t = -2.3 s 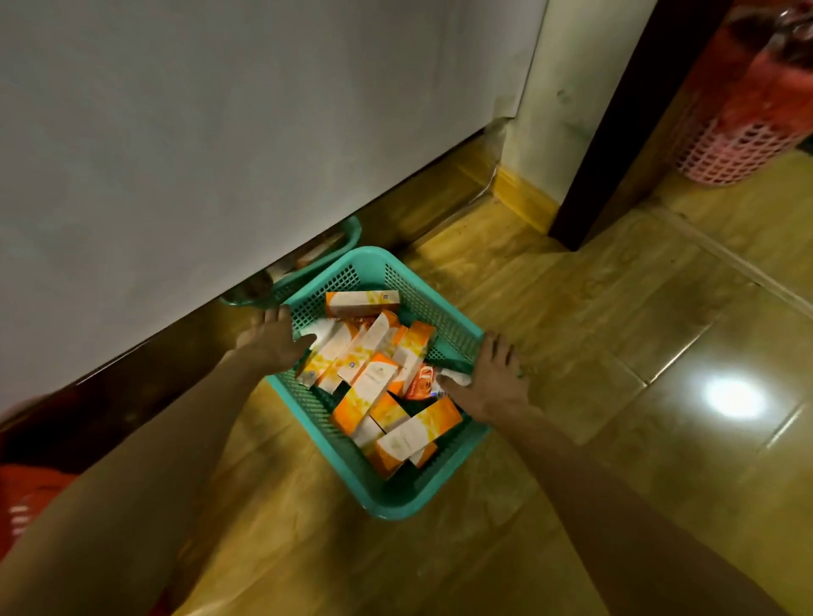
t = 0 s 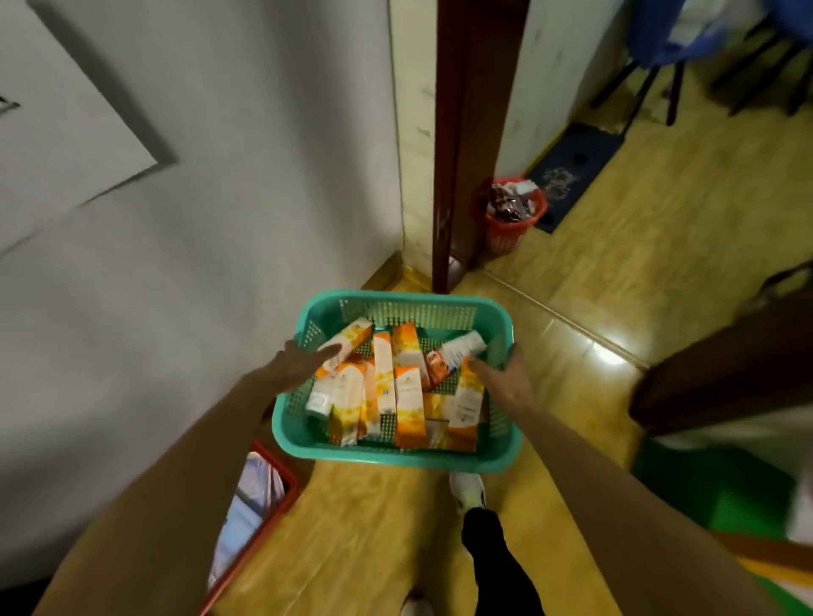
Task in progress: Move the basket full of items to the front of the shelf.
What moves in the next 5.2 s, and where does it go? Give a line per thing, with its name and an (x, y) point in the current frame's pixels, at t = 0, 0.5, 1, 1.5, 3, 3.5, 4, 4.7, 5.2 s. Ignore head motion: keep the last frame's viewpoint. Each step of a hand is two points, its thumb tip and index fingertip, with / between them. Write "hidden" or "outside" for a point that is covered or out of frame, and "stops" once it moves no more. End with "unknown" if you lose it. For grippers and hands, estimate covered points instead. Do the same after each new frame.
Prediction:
green plastic basket: (398, 380) (486, 526) outside outside hidden hidden hidden outside outside
left hand: (339, 350)/(310, 362) (428, 455)/(385, 418) outside outside unknown
right hand: (470, 363)/(497, 347) (617, 550)/(655, 526) outside unknown

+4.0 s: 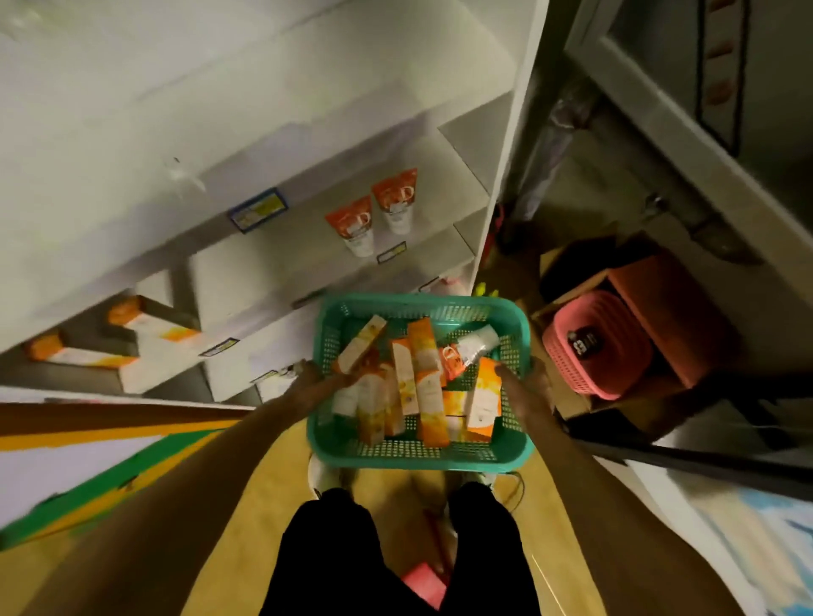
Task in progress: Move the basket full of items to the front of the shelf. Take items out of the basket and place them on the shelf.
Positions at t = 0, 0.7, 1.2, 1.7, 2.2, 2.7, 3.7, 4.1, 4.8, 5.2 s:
green plastic basket: (420, 382) (424, 416) (416, 428) (433, 435) (448, 400) (445, 390) stops
orange and white carton: (360, 344) (360, 344) (360, 344) (360, 344) (360, 344) (360, 344) (419, 354) (412, 348) (381, 300) (330, 262)
orange and white carton: (404, 376) (404, 376) (404, 376) (404, 376) (404, 376) (404, 376) (437, 369) (429, 366) (418, 325) (379, 299)
left hand: (350, 384)/(336, 376) (372, 414)/(366, 417) (378, 413)/(375, 420) (390, 410)/(381, 408) (418, 388)/(414, 380) (415, 377)/(403, 357) (419, 370)/(411, 363) (403, 369)/(404, 350) (381, 340)/(379, 322) (325, 335)/(313, 312)
right hand: (495, 367)/(518, 365) (482, 381)/(489, 393) (465, 379)/(485, 384) (473, 393)/(490, 390) (486, 381)/(500, 387) (476, 374)/(497, 373) (432, 380)/(443, 367) (426, 374)/(437, 351) (415, 344)/(421, 314) (374, 337)/(374, 302)

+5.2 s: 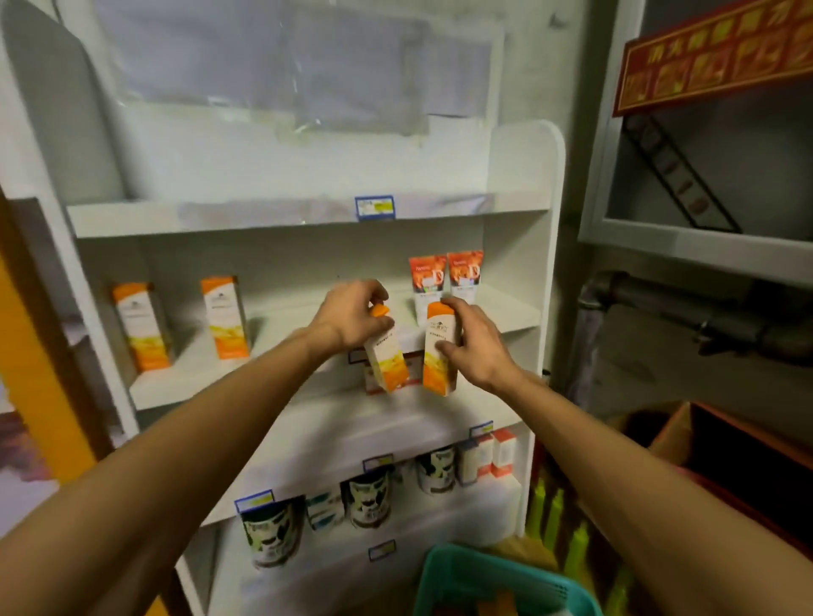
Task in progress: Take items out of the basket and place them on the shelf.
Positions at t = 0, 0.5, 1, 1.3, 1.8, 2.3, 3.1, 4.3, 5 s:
orange and white carton: (386, 351) (320, 310) (306, 322) (302, 311) (298, 294) stops
orange and white carton: (440, 348) (360, 300) (335, 294) stops
orange and white carton: outside outside outside outside outside outside outside (420, 515) (319, 332)
orange and white carton: outside outside outside outside outside outside outside (472, 505) (359, 324)
left hand: (391, 321)/(385, 301) (324, 271)/(329, 262) (318, 279)/(313, 243) (337, 304)/(319, 253) (414, 423)/(413, 368) (480, 580)/(473, 525) outside/(465, 612) (419, 494)/(416, 487) (322, 305)/(309, 291)
right hand: (439, 345)/(445, 301) (358, 290)/(363, 251) (327, 291)/(346, 247) (358, 303)/(372, 263) (446, 425)/(460, 390) (507, 581)/(522, 548) outside (467, 494)/(472, 472) (357, 302)/(365, 283)

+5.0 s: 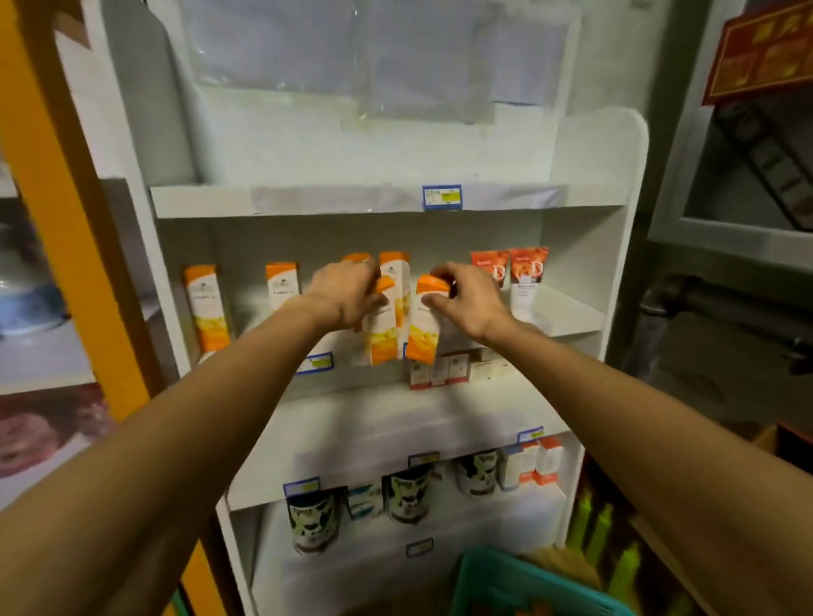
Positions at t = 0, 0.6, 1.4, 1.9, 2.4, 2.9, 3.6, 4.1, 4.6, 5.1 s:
orange and white carton: (381, 324) (353, 291) stops
orange and white carton: (426, 318) (385, 289) (390, 278) stops
orange and white carton: outside outside outside outside outside outside outside outside (502, 546) (450, 459)
orange and white carton: outside outside outside outside outside outside outside outside (562, 555) (514, 453)
left hand: (387, 297)/(373, 282) (353, 264)/(349, 249) (384, 300)/(368, 245) (483, 444)/(464, 403) (536, 588)/(517, 556) outside outside outside (498, 547)/(498, 528) (457, 442)/(460, 418)
right hand: (423, 296)/(430, 276) (383, 262)/(382, 245) (413, 302)/(434, 257) (516, 445)/(532, 416) (582, 597)/(594, 582) outside outside outside/(551, 612) (564, 563)/(565, 545) (515, 470)/(527, 427)

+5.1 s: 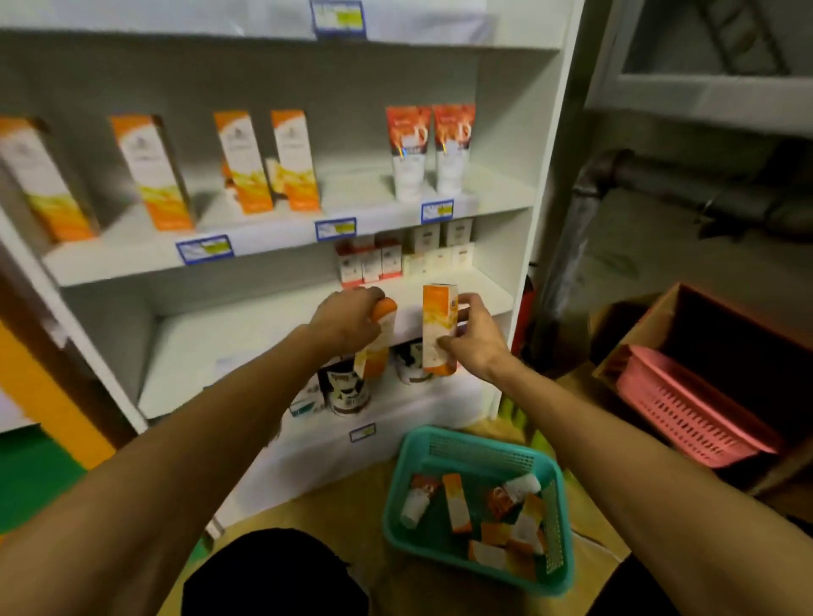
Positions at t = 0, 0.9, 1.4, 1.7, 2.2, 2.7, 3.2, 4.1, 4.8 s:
orange and white carton: (375, 340) (210, 197) (189, 216) (216, 117) (222, 137) (227, 155) stops
orange and white carton: (440, 329) (304, 171) (278, 163) (279, 160) stops
red and white tube: (513, 493) (513, 493) (513, 493) (513, 493) (513, 493) (513, 493) (513, 493) (501, 494) (496, 505)
left hand: (380, 322)/(384, 299) (236, 129)/(237, 109) (228, 132)/(235, 114) (232, 137)/(222, 106) (264, 164)/(240, 91) (363, 216)/(346, 169) (473, 407)/(453, 384) (464, 477)/(453, 458) (458, 505)/(450, 475)
right hand: (439, 343)/(453, 302) (298, 163)/(304, 105) (277, 152)/(284, 97) (280, 170)/(301, 97) (287, 182)/(311, 124) (387, 223)/(404, 193) (504, 399)/(516, 383) (510, 493)/(505, 479) (509, 499)/(501, 482)

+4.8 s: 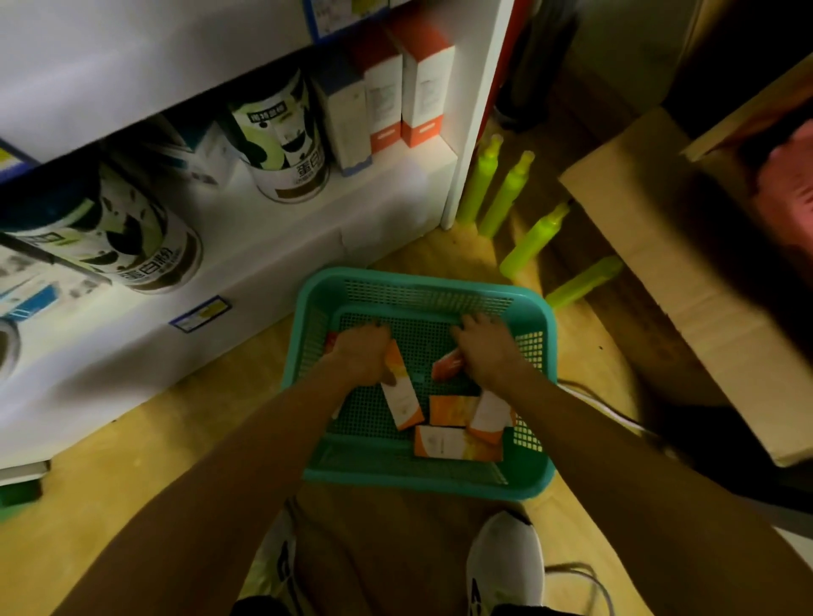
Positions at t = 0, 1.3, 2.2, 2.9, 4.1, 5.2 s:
orange and white carton: (400, 386) outside hidden hidden hidden hidden
left hand: (396, 384)/(383, 337) outside unknown
right hand: (469, 360)/(459, 336) (229, 182)/outside unknown

